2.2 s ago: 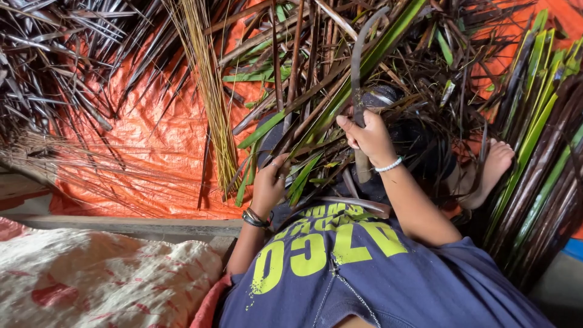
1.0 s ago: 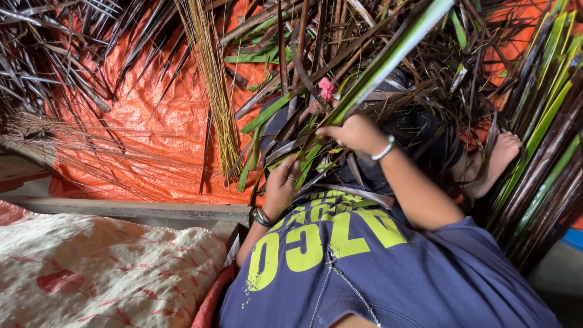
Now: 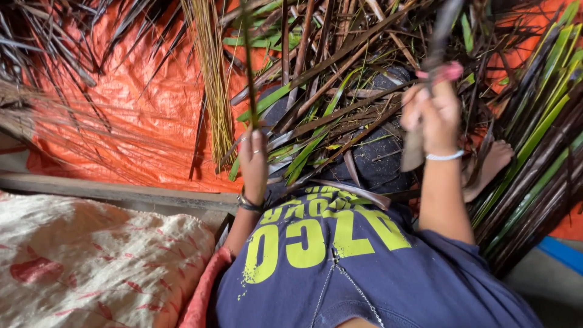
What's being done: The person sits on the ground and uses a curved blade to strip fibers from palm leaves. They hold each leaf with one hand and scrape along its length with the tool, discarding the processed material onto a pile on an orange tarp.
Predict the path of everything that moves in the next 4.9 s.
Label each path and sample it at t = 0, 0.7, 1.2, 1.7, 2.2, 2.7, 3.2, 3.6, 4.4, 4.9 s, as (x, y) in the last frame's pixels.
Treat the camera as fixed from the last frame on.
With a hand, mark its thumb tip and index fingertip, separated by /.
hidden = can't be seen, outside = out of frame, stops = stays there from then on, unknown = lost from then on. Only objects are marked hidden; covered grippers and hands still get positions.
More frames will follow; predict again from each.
curved sickle with wooden handle: (428, 82) (309, 147) (305, 146) (301, 147) (359, 102) (359, 102) (423, 87) (453, 133) (385, 232) (350, 150)
green palm leaf with thin midrib: (248, 55) (319, 64) (367, 63) (322, 65) (362, 78) (370, 80) (364, 96) (288, 65) (320, 111) (321, 75)
left hand: (259, 136)/(260, 125) (289, 131)/(295, 141) (278, 142)/(287, 133) (278, 144)/(285, 144) (271, 152)/(276, 139) (280, 144)/(266, 108) (292, 146)/(294, 151) (288, 127)/(291, 121) (257, 168)/(256, 159) (297, 131)/(308, 128)
right hand: (419, 90)/(416, 75) (313, 149)/(297, 132) (307, 143)/(292, 129) (301, 141)/(287, 132) (363, 97)/(354, 95) (362, 110)/(356, 115) (421, 81)/(424, 97) (466, 123)/(478, 98) (464, 151)/(432, 174) (362, 147)/(350, 106)

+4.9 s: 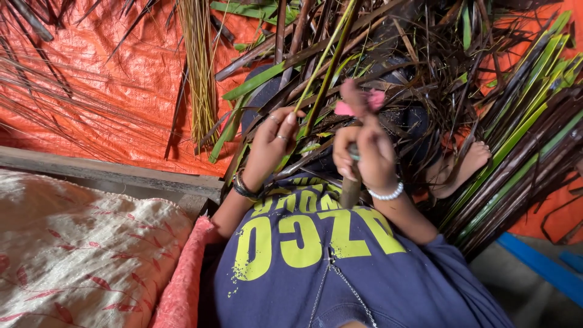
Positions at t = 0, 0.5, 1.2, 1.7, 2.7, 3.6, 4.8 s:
curved sickle with wooden handle: (353, 146) (347, 110) (317, 146) (315, 147) (382, 100) (377, 117) (319, 141)
green palm leaf with thin midrib: (323, 56) (370, 75) (367, 74) (366, 72) (358, 94) (339, 123) (312, 58)
left hand: (292, 117)/(304, 114) (292, 134)/(293, 133) (302, 136)/(307, 149) (298, 136)/(299, 151) (259, 176)/(254, 184) (248, 201)/(246, 195) (291, 129)/(299, 120)
right hand: (366, 143)/(360, 97) (353, 105)/(342, 81) (324, 148)/(300, 130) (321, 147)/(301, 141) (385, 102)/(378, 68) (382, 121)/(364, 103) (327, 144)/(314, 119)

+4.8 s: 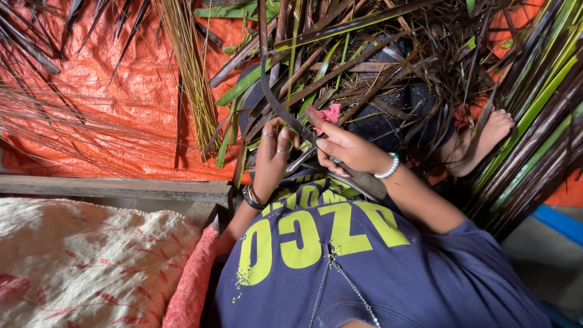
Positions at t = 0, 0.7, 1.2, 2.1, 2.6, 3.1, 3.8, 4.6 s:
curved sickle with wooden handle: (312, 138) (331, 114) (356, 93) (374, 81) (310, 140) (338, 100) (339, 97) (363, 91)
green palm leaf with thin midrib: (295, 55) (344, 62) (343, 82) (343, 80) (318, 75) (323, 87) (329, 84) (335, 89)
left hand: (285, 129)/(291, 119) (287, 149)/(297, 142) (270, 171)/(275, 158) (255, 183)/(262, 168) (268, 175)/(276, 176) (259, 181)/(268, 191) (257, 183)/(264, 185) (251, 195)/(259, 190)
right hand: (319, 141)/(305, 116) (335, 111)/(317, 103) (359, 88)/(339, 87) (374, 75)/(363, 49) (317, 142)/(294, 131) (342, 98)/(322, 84) (342, 92)/(328, 100) (364, 80)/(345, 69)

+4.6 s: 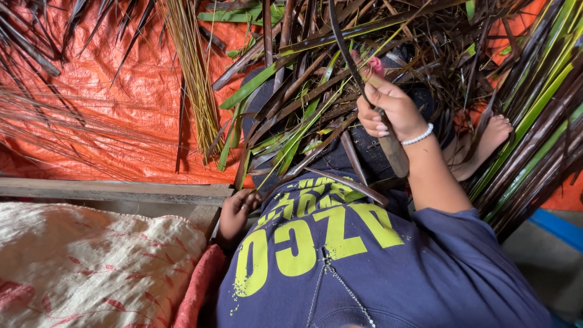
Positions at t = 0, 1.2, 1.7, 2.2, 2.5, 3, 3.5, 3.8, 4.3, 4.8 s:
curved sickle with wooden handle: (366, 96) (378, 77) (309, 140) (371, 100) (322, 142) (318, 150) (311, 155) (384, 79) (357, 133) (349, 102)
green palm leaf with thin midrib: (337, 94) (328, 104) (328, 80) (339, 87) (342, 65) (343, 76) (323, 78) (338, 70) (287, 112) (270, 128)
left hand: (251, 199)/(260, 194) (285, 168)/(291, 164) (298, 148)/(302, 142) (280, 154)/(288, 148) (284, 148)/(293, 160) (282, 166)/(274, 173) (275, 179)/(269, 181) (255, 170)/(250, 172) (277, 125)/(277, 118) (317, 175)/(330, 167)
right hand: (368, 85)/(348, 74) (376, 76)/(359, 50) (315, 140)/(298, 149) (373, 80)/(365, 99) (324, 131)/(326, 145) (320, 145)/(319, 160) (316, 156)/(288, 148) (382, 55)/(387, 82) (363, 126)/(333, 115) (352, 98)/(336, 90)

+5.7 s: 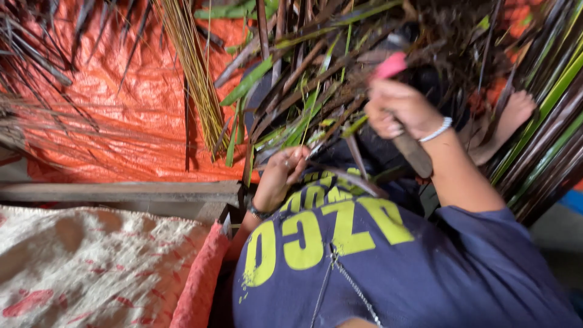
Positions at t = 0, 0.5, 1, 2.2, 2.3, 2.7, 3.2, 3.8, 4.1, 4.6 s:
curved sickle with wooden handle: (383, 105) (347, 97) (337, 132) (387, 67) (383, 99) (353, 111) (345, 105) (318, 142) (317, 128) (380, 75)
green palm leaf with thin midrib: (323, 132) (324, 113) (328, 109) (320, 101) (316, 105) (321, 112) (307, 130) (292, 113) (339, 50) (357, 72)
left hand: (300, 149)/(309, 153) (310, 146)/(319, 151) (308, 148)/(317, 158) (299, 165)/(300, 157) (296, 167)/(298, 160) (296, 159)/(298, 156) (294, 141)/(299, 135) (244, 106)/(261, 108) (295, 125)/(301, 123) (270, 139)/(279, 138)
right hand: (373, 98)/(382, 110) (350, 92)/(335, 92) (341, 126)/(347, 136) (387, 54)/(364, 38) (374, 83)/(383, 102) (350, 95)/(355, 109) (348, 106)/(327, 84) (332, 142)/(311, 131) (328, 132)/(306, 108) (381, 66)/(389, 82)

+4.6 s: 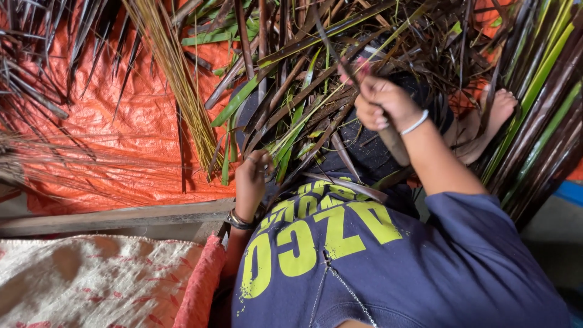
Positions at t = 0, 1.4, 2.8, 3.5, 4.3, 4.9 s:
curved sickle with wooden handle: (363, 91) hidden (407, 56) (403, 19) (344, 78) (305, 115)
dark green-brown palm leaf: hidden hidden (320, 31) (213, 35) (278, 38) (333, 33)
dark brown palm leaf: hidden hidden outside (359, 52) (303, 39) (303, 39)
left hand: (263, 159)/(272, 157) (186, 138)/(173, 130) (273, 116)/(262, 100) (234, 108)/(227, 94) (273, 109)/(275, 96) (286, 113)/(288, 95)
right hand: (363, 83)/(372, 97) (506, 71)/(513, 62) (387, 82)/(405, 49) outside/(403, 0) (352, 84)/(343, 64) (303, 111)/(295, 97)

